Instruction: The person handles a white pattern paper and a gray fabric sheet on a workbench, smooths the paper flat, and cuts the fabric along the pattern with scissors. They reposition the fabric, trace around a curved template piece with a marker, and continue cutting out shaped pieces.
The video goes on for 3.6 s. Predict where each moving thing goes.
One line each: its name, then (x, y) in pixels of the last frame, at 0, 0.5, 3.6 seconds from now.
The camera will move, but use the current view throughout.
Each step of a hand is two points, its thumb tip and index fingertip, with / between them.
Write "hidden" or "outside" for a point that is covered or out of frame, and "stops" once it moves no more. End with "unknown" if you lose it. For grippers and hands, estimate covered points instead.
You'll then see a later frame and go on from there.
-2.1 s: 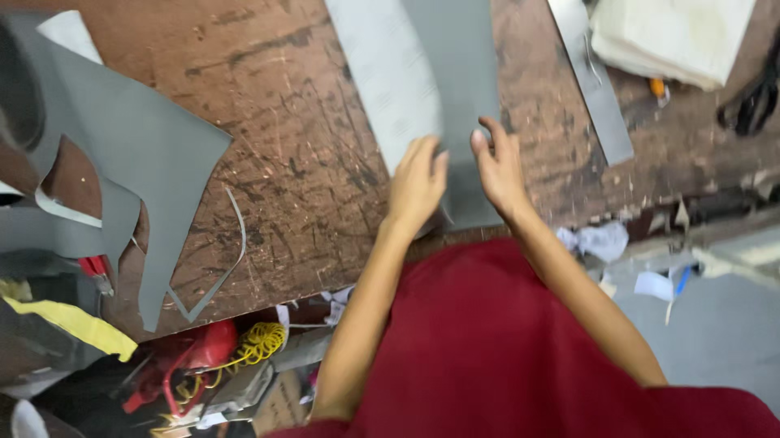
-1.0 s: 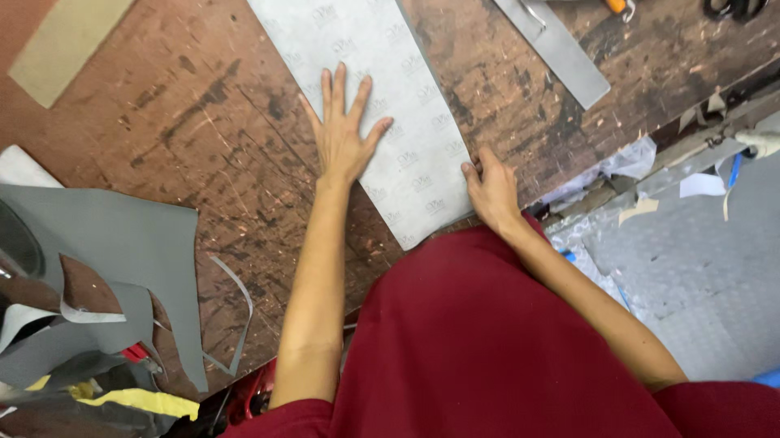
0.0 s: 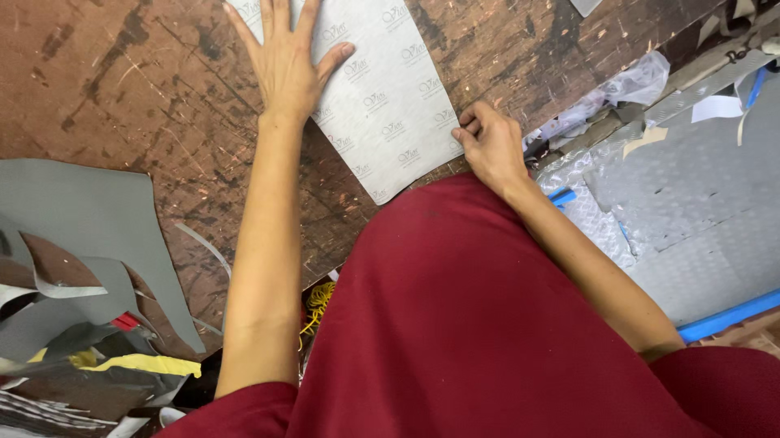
gray fabric sheet with white printed backing: (347, 55) (323, 19) (333, 22)
left hand: (355, 47)/outside outside outside
right hand: (457, 131)/(465, 122) (454, 137)/(462, 129) (476, 155)/(458, 137)

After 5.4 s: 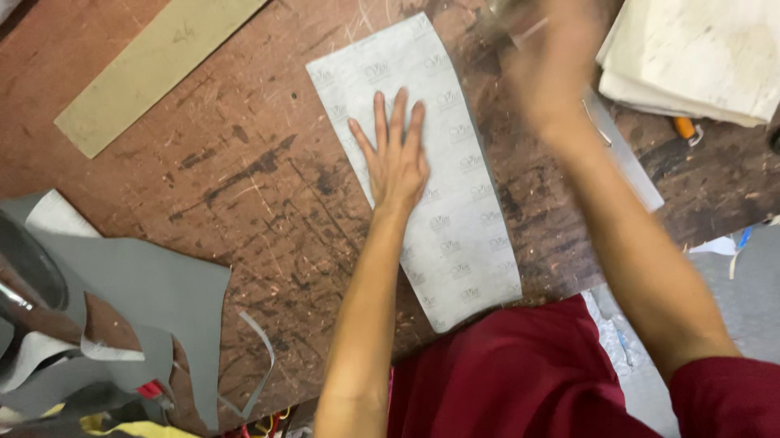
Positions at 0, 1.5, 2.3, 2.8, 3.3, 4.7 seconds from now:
gray fabric sheet with white printed backing: (420, 170) (438, 212) (432, 214) (443, 229) (450, 238) (468, 257)
left hand: (412, 141)/(420, 102) (480, 275)/(492, 242) (483, 307)/(500, 259) (484, 316)/(504, 258) (489, 310)/(511, 248) (489, 304)/(511, 243)

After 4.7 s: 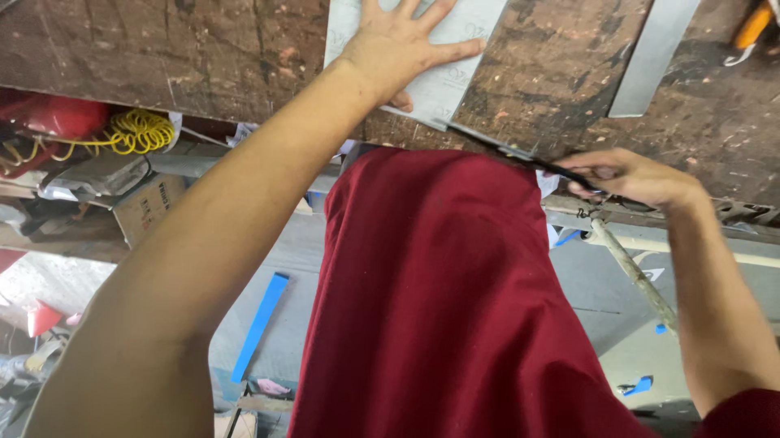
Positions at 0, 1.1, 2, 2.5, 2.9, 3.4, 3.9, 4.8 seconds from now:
gray fabric sheet with white printed backing: (420, 30) (425, 29) (423, 24) outside (402, 24) (393, 32) stops
large black scissors: (536, 162) (514, 153) (511, 158) (518, 181) (417, 203) (404, 188) (404, 180) (407, 180)
left hand: (399, 113)/(481, 45) (402, 114)/(483, 44) (402, 111)/(481, 41) (397, 117)/(472, 54) (393, 116)/(445, 88) (393, 117)/(430, 104) stops
right hand: (579, 192)/(555, 170) (557, 184)/(540, 162) (539, 182)/(518, 163) (530, 235)/(521, 218) (401, 257)/(393, 239) (379, 240)/(379, 222) (377, 233)/(378, 213) (380, 235)/(378, 214)

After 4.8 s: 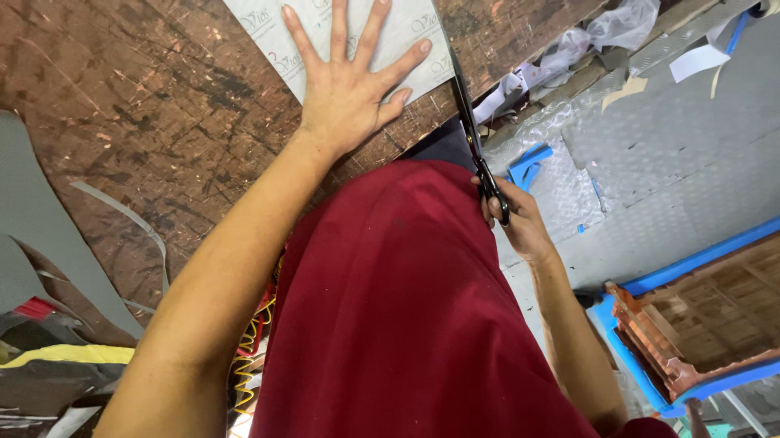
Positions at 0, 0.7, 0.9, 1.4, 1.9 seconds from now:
gray fabric sheet with white printed backing: (341, 30) (341, 18) (342, 16) (334, 10) (335, 4)
large black scissors: (472, 131) (474, 118) (473, 107) (467, 87) (464, 72)
left hand: (405, 91)/(423, 48) (406, 92)/(421, 39) (408, 96)/(417, 34) (411, 92)/(417, 31) (410, 91)/(407, 9)
right hand: (489, 201)/(474, 185) (489, 183)/(479, 166) (487, 175)/(477, 158) (481, 154)/(472, 136) (483, 140)/(471, 126)

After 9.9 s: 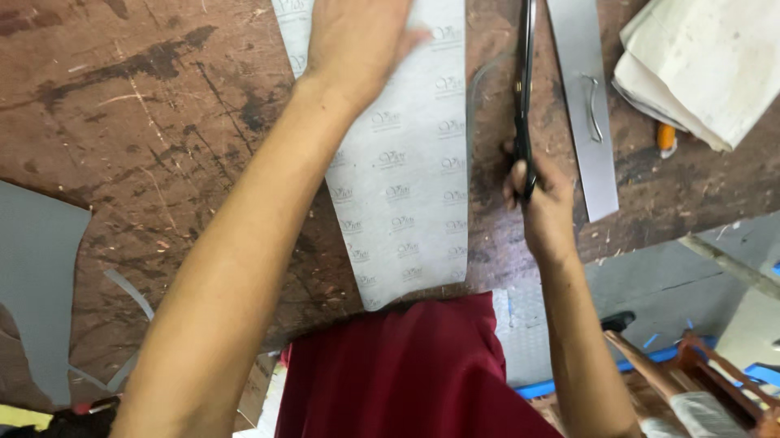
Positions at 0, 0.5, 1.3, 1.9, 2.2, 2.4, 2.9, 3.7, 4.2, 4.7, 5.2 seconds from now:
gray fabric sheet with white printed backing: (390, 116) (390, 116) (324, 72) (333, 109) (343, 108) (349, 109) (299, 149) (326, 157) (365, 169) (402, 184) (402, 184)
large black scissors: (524, 97) (524, 232) outside stops
round metal weight: hidden (363, 131) (240, 247) (240, 247) (240, 247) (240, 247) hidden hidden hidden hidden hidden
folded off-white cloth stack: (704, 63) (704, 63) (704, 63) (704, 63) (704, 63) (704, 63) (704, 63) (645, 25) outside outside outside
right hand: (515, 167)/(506, 153) (515, 286)/(528, 269) (729, 188)/(747, 186) (664, 200)/(668, 190) (568, 217)/(565, 203) (540, 220)/(534, 204) (463, 238)/(480, 200) (694, 192)/(770, 137) unknown

